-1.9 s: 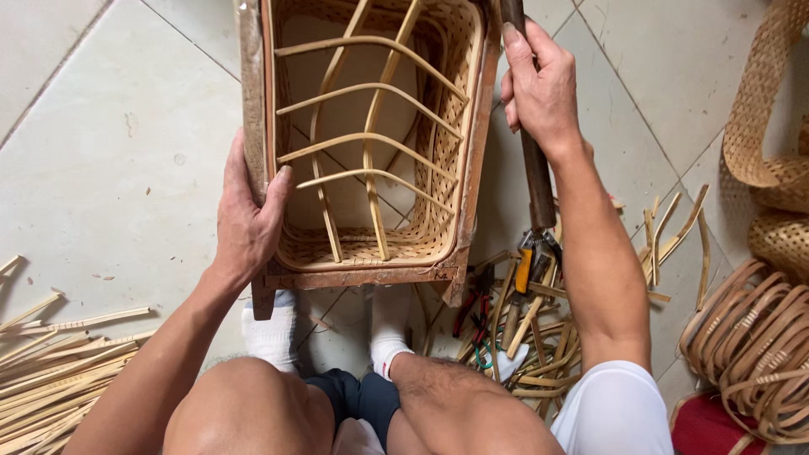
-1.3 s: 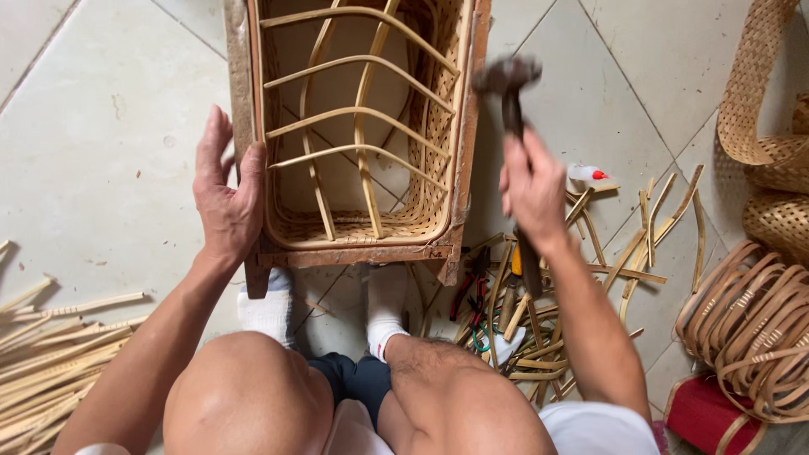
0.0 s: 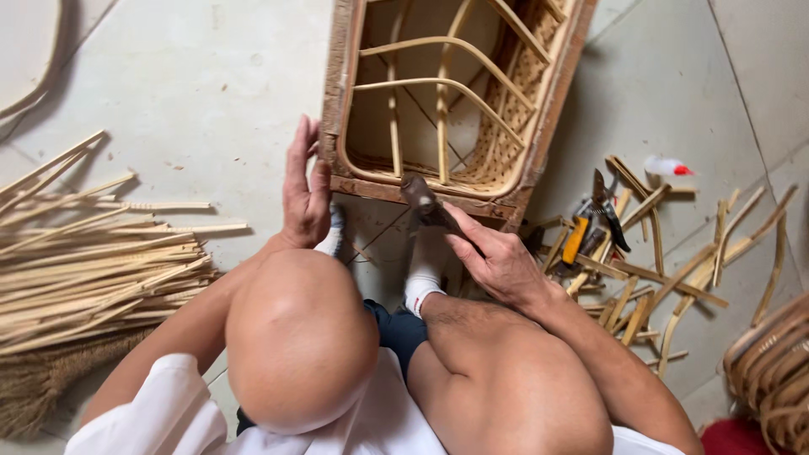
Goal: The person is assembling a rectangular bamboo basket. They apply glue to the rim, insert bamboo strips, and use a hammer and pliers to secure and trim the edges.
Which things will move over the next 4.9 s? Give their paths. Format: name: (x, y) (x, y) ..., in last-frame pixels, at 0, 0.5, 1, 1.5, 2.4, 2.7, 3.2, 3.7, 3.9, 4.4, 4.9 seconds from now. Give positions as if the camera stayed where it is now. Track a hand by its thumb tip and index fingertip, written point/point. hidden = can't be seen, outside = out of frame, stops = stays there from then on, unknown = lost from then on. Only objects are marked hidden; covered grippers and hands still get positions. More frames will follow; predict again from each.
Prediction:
hammer with dark wooden handle: (449, 221) (391, 121) (422, 56) (659, 50) outside (643, 113) (547, 213) (541, 211) (543, 190) stops
left hand: (322, 164)/(302, 121) (321, 158)/(309, 120) (382, 213)/(391, 173) (381, 198)/(392, 159) (389, 202)/(389, 160) (393, 202)/(393, 159) (386, 204)/(394, 173) (385, 197)/(389, 174) (376, 192)/(380, 171) (375, 158)/(377, 121) (359, 133)/(349, 99)
right hand: (454, 241)/(452, 198) (398, 138)/(388, 96) (415, 68)/(418, 18) (673, 4)/outside outside (664, 75)/(640, 63) (544, 204)/(548, 194) (529, 220)/(541, 208) (519, 216)/(531, 206) (674, 188)/(702, 191) (671, 156)/(680, 165)

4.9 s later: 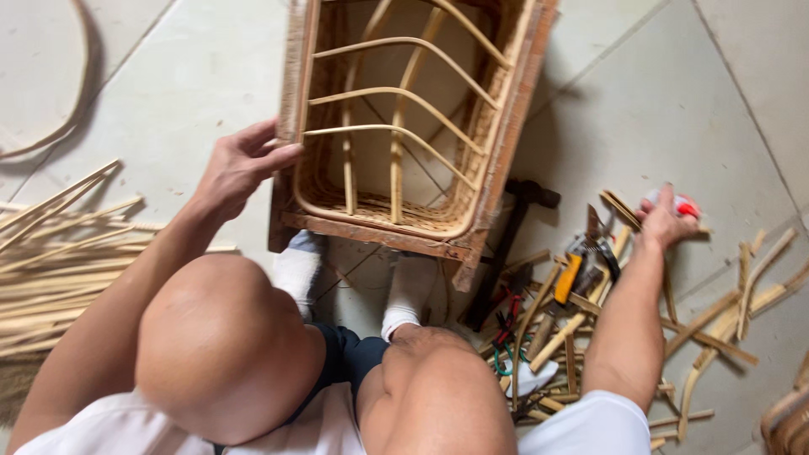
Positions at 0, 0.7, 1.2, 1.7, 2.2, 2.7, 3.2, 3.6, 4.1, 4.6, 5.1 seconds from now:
small glue bottle with red cap: (671, 205) (495, 62) outside outside outside outside outside outside outside outside (537, 61)
left hand: (293, 150)/(294, 121) outside outside outside outside outside outside outside outside outside outside
right hand: (669, 178)/(684, 188) (493, 61)/(505, 36) outside outside outside outside outside outside outside outside (539, 62)/(538, 83)

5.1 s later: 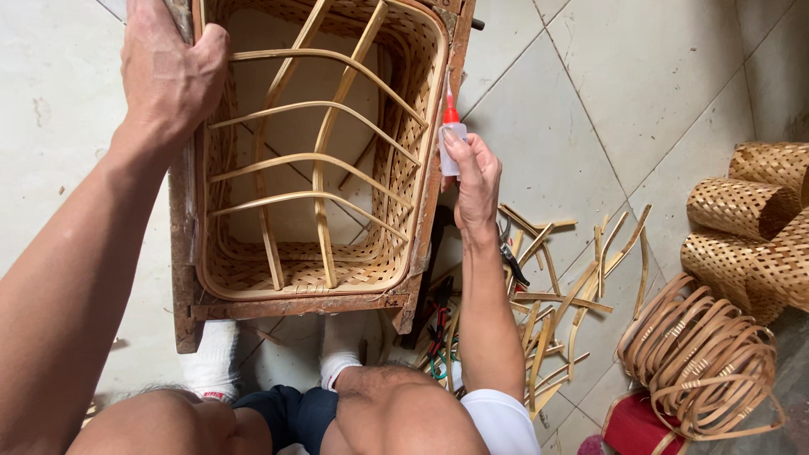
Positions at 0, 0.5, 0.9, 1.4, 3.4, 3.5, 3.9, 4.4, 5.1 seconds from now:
small glue bottle with red cap: (453, 142) (440, 145) (430, 178) (420, 226) (406, 329) (411, 313) (401, 304) (392, 306) (360, 310)
left hand: (193, 44)/(167, 12) (190, 42)/(174, 40) (201, 21)/(186, 63) (188, 30)/(186, 57) unknown
right hand: (453, 139)/(448, 149) (442, 140)/(436, 155) (432, 172)/(427, 185) (418, 225)/(414, 229) (400, 333)/(405, 318) (401, 325)/(415, 300) (402, 314)/(406, 288) (394, 318)/(395, 292) (364, 319)/(363, 294)

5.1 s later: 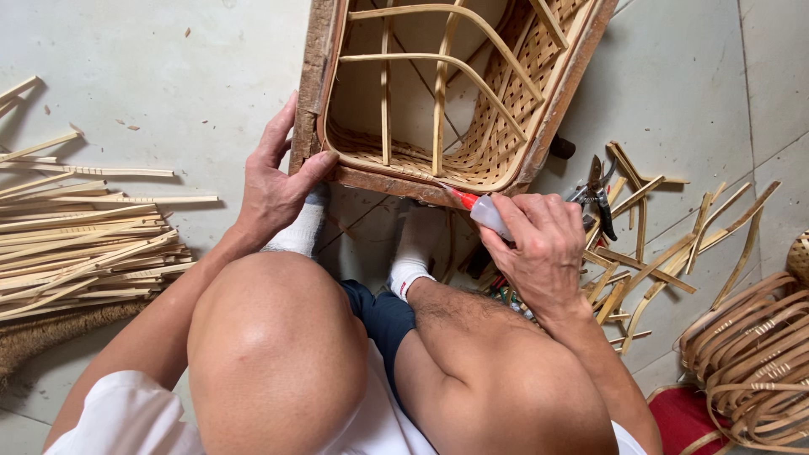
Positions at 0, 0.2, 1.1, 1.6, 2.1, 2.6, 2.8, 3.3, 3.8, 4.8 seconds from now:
small glue bottle with red cap: (487, 212) (471, 209) (439, 207) (420, 199) (418, 184) (361, 83) (350, 80) (355, 30) outside hidden
left hand: (331, 158)/(296, 92) (330, 159)/(295, 95) (330, 165)/(294, 101) (312, 153)/(293, 107) (306, 151)/(296, 108) (328, 162)/(298, 108) (330, 163)/(298, 106) (328, 160)/(298, 105) stops
right hand: (485, 225)/(497, 195) (469, 222)/(480, 191) (436, 220)/(444, 188) (419, 214)/(425, 183) (420, 190)/(425, 162) (374, 71)/(350, 52) (363, 70)/(338, 50) (361, 13)/outside outside unknown

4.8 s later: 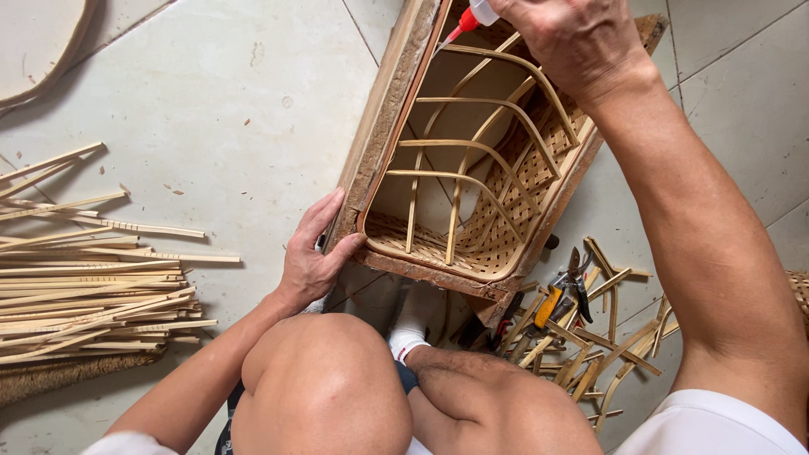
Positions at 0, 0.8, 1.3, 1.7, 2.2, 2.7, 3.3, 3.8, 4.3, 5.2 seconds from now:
small glue bottle with red cap: hidden hidden hidden hidden outside (588, 23) (610, 57) (653, 82) (655, 93) (584, 185)

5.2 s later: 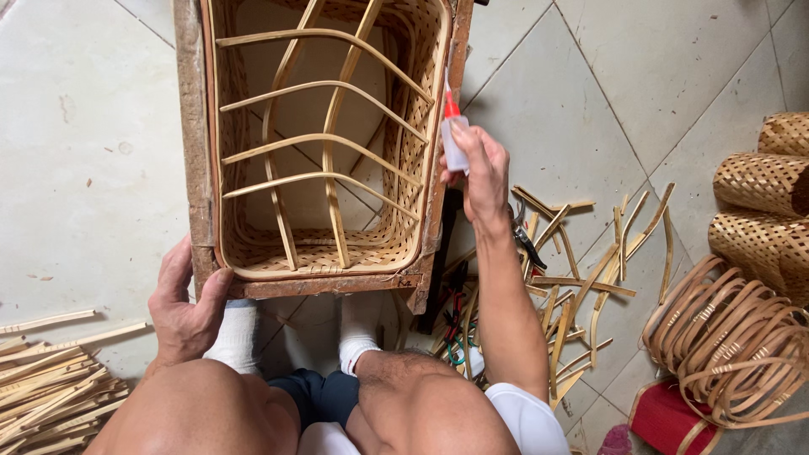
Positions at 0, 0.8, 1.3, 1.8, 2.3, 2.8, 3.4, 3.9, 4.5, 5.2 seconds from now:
small glue bottle with red cap: (455, 138) (440, 224) (434, 248) (429, 287) (420, 297) (414, 296) (393, 302) (362, 307) (318, 303) (225, 230)
right hand: (461, 130)/(448, 139) (445, 219)/(435, 222) (438, 245)/(430, 249) (424, 290)/(425, 277) (419, 309)/(425, 283) (417, 304)/(418, 280) (398, 312)/(397, 287) (367, 316)/(364, 291) (326, 314)/(320, 290) (238, 215)/(201, 216)

